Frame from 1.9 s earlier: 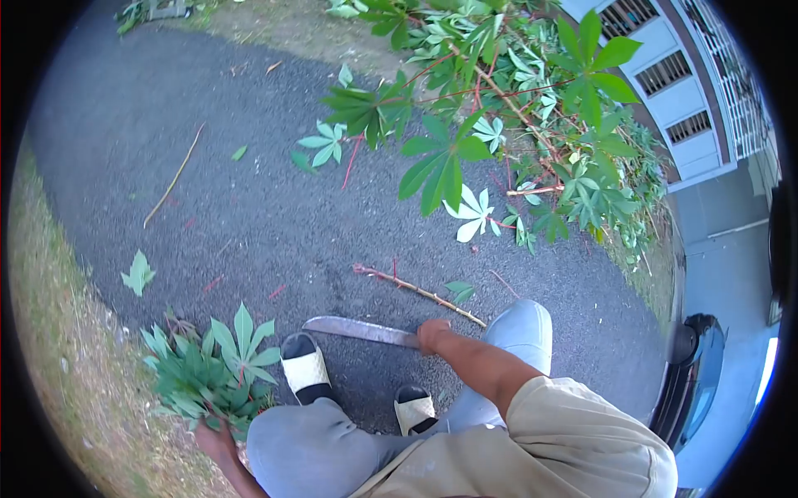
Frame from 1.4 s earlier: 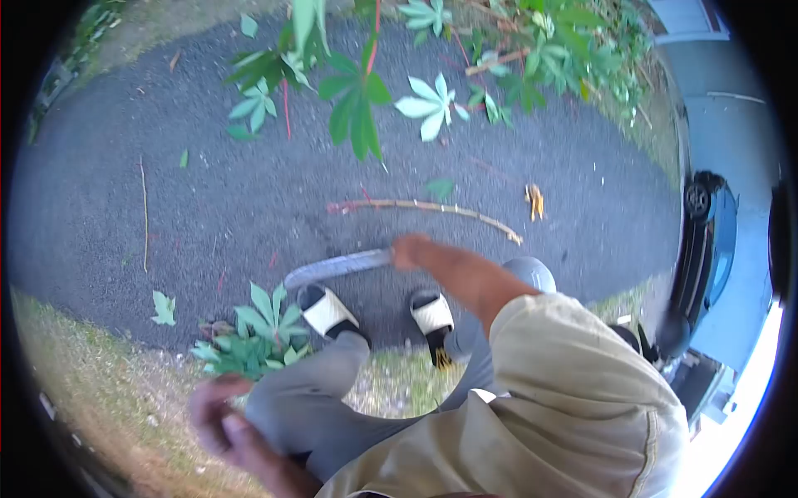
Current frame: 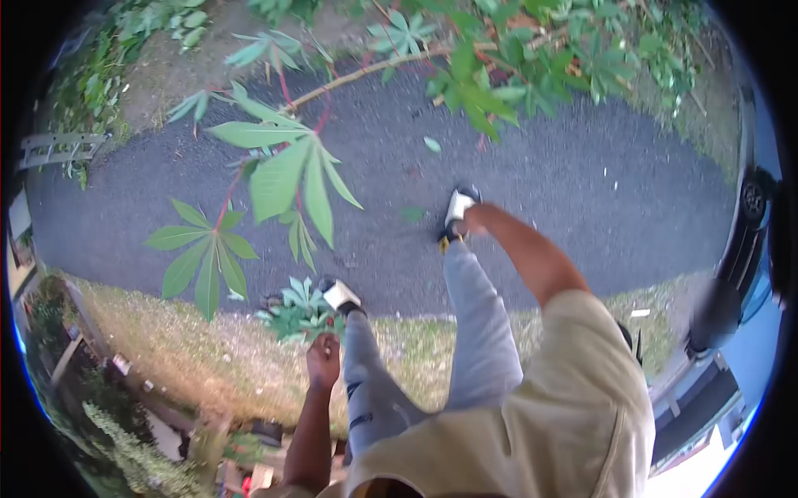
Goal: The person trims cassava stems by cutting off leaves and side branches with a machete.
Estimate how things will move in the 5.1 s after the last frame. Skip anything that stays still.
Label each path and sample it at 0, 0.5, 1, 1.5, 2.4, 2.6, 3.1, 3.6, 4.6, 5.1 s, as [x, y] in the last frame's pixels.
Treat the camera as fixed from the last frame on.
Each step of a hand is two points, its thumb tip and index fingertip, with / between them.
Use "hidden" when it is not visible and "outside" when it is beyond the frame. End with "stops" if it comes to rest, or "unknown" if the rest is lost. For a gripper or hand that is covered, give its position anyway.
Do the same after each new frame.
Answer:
machete: hidden [550, 98] [534, 109] [522, 78] [488, 10] [540, 46] [611, 187] [552, 61] [470, 11] outside
cassava stem with red-stalked leaves: [337, 82] [337, 82] [384, 109] [390, 98] [320, 63] [319, 74] [319, 74] [319, 74] [319, 74] [338, 76]
left hand: [341, 344]/[340, 343] [479, 229]/[472, 219] [364, 49]/[347, 53] [329, 38]/[332, 36] outside outside outside unknown
right hand: [454, 238]/[469, 229] [566, 125]/[570, 134] [555, 118]/[555, 120] outside [529, 47]/[538, 59] [569, 81]/[570, 94] [606, 220]/[595, 235] [561, 80]/[551, 93] [488, 54]/[494, 65] outside

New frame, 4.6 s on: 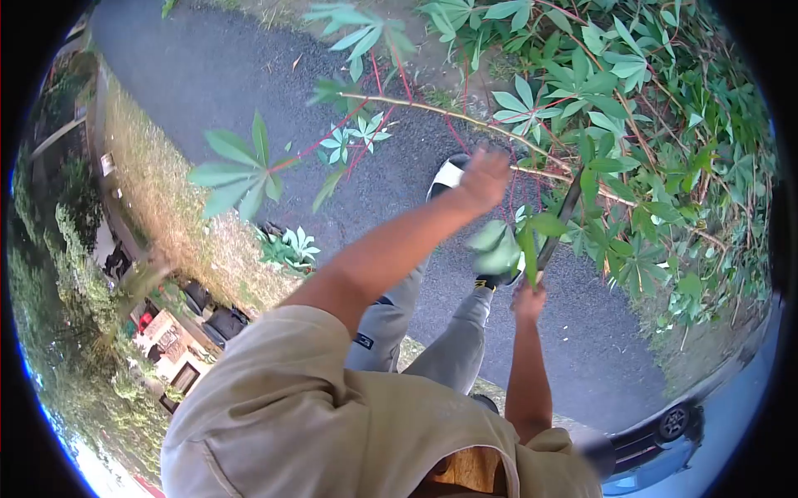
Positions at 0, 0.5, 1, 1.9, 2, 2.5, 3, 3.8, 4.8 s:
machete: [560, 224] [684, 187] [644, 184] [598, 211] [566, 217] [610, 204] [554, 238] [389, 330] [232, 351]
cassava stem with red-stalked leaves: [418, 106] [446, 113] [449, 122] [464, 143] [432, 128] [419, 118] [365, 110] [329, 260] [317, 264]
left hand: [496, 182]/[505, 168] [450, 145]/[461, 118] [451, 132]/[445, 110] [480, 149]/[449, 146] [483, 133]/[454, 137] [463, 138]/[456, 117] [253, 174]/[304, 142] [280, 311]/[290, 314] [254, 333]/[254, 334]
right hand: [530, 270]/[526, 278] [619, 231]/[618, 237] [599, 237]/[597, 244] [585, 243]/[581, 246] [570, 256]/[569, 263] [591, 261]/[571, 272] [546, 304]/[525, 313] [427, 377]/[439, 380] [248, 370]/[252, 363]

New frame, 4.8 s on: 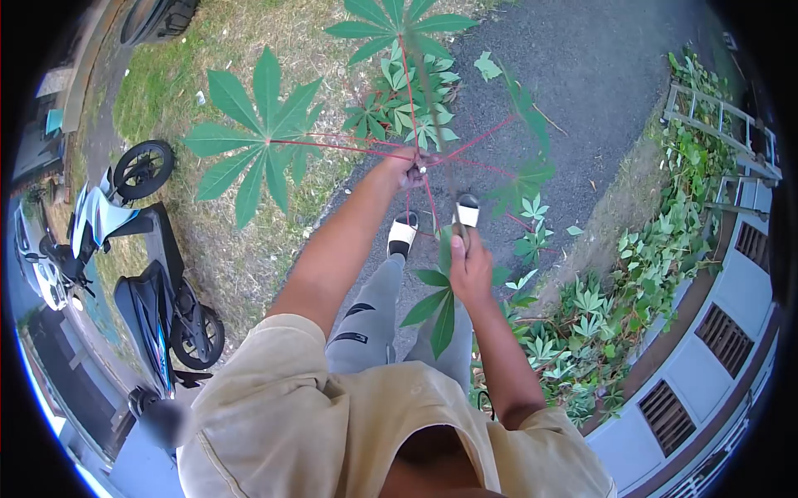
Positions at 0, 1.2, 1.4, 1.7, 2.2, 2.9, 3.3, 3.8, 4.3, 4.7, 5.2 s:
machete: [436, 131] [536, 182] [527, 121] [565, 106] [522, 101] [477, 112] [471, 112] [512, 159] [439, 147] [492, 148] [495, 169]
cassava stem with red-stalked leaves: [419, 164] [485, 178] [494, 183] [480, 192] [482, 176] [487, 148] [476, 142] [460, 160] [435, 152] [435, 145] [457, 86]
left hand: [426, 152]/[430, 156] [497, 150]/[501, 164] [511, 166]/[506, 181] [478, 169]/[471, 175] [477, 194]/[483, 203] [478, 156]/[484, 161] [470, 159]/[476, 171] [445, 179]/[435, 180] [421, 180]/[415, 178] [422, 168]/[414, 170] [445, 116]/[434, 116]
right hand: [456, 237]/[460, 234] [536, 193]/[536, 198] [535, 192]/[533, 196] [536, 165]/[524, 166] [521, 156]/[514, 162] [506, 185]/[507, 190] [504, 168]/[508, 173] [517, 180]/[519, 186] [491, 193]/[496, 197] [502, 175]/[507, 182] [516, 215]/[510, 227]

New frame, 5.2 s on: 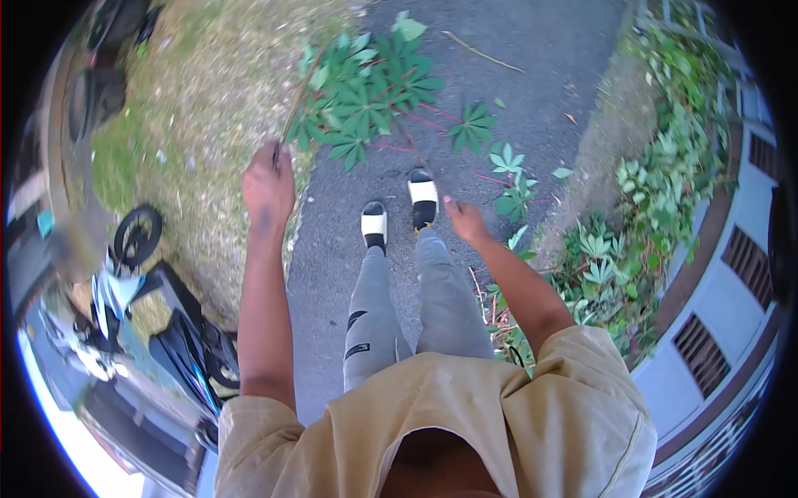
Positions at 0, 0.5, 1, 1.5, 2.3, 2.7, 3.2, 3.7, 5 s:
machete: [415, 152] [472, 283] [457, 335] [440, 267] [420, 243] [413, 240] stops
cassava stem with red-stalked leaves: [294, 112] [453, 165] hidden hidden hidden hidden hidden hidden hidden
large green cassava leaf with red stalk: [473, 127] [473, 127] [473, 127] [473, 127] [467, 135] [434, 158] [366, 14] [335, 80] [332, 77]
bunch of cassava leaves with red stalks: [389, 85] [389, 85] [389, 85] [389, 85] [389, 85] [389, 85] [389, 85] [389, 85] [380, 117]
left hand: [289, 155]/[285, 156] [437, 227]/[434, 219] [448, 290]/[446, 282] [419, 151]/[433, 130] [423, 145]/[427, 140] [453, 141]/[452, 142] [378, 86]/[378, 82] [316, 138]/[312, 124] [387, 131]/[400, 128]
right hand: [449, 198]/[452, 210] [469, 317]/[459, 333] [443, 351]/[430, 357] [423, 286]/[411, 283] [408, 266]/[395, 268] [402, 264]/[389, 268] stops

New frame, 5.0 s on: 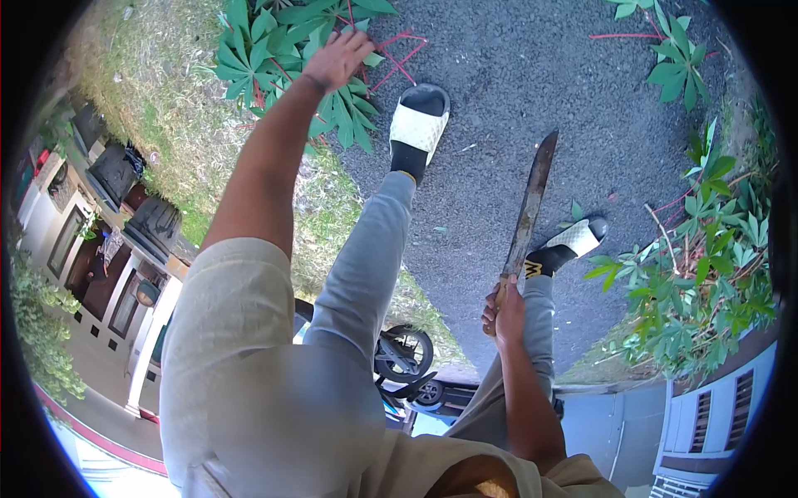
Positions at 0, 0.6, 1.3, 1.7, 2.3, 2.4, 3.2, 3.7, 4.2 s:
machete: [529, 214] [525, 213] [524, 214] [525, 214] [522, 209] [520, 209] [516, 207] [509, 200] [479, 180]
bunch of cassava leaves with red stalks: [337, 50] [341, 36] [367, 67] [279, 28] [270, 56] [282, 55] [268, 49] stops
left hand: [360, 60]/[375, 39] [387, 56]/[391, 38] [461, 109]/[462, 101] [404, 172]/[401, 161] [289, 92]/[314, 71] [296, 86]/[319, 64] [217, 106]/[240, 82] [290, 70]/[292, 59] [298, 28]/[296, 31]
right hand: [515, 277]/[496, 294] [509, 275]/[492, 291] [511, 275]/[492, 292] [512, 276]/[495, 293] [504, 268]/[486, 287] [502, 266]/[484, 285] [499, 266]/[482, 285] [475, 252]/[465, 272] [438, 214]/[421, 231]

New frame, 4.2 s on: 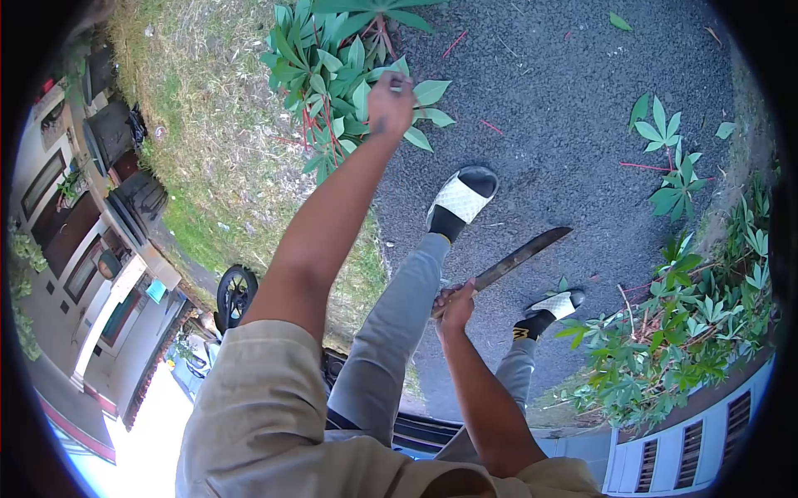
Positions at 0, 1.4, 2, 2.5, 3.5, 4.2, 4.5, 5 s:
machete: [511, 261] [579, 355] [530, 381] [532, 376] [423, 408] [190, 341] [180, 310] [172, 326]
pale curved cassava stem with leaves: [628, 310] [628, 310] [617, 312] [622, 318] [355, 376] [197, 285] [206, 272] [210, 284]
left hand: [405, 83]/[399, 83] [619, 319]/[626, 311] [599, 318]/[607, 308] [609, 319]/[611, 315] [344, 431]/[332, 415] [209, 339]/[216, 334] [210, 323]/[217, 319] [209, 329]/[217, 325]
right hand: [474, 282]/[456, 293] [555, 386]/[544, 384] [510, 406]/[496, 409] [517, 401]/[503, 400] [474, 451]/[489, 440] [277, 404]/[300, 390] [265, 381]/[293, 365] [258, 397]/[279, 384]

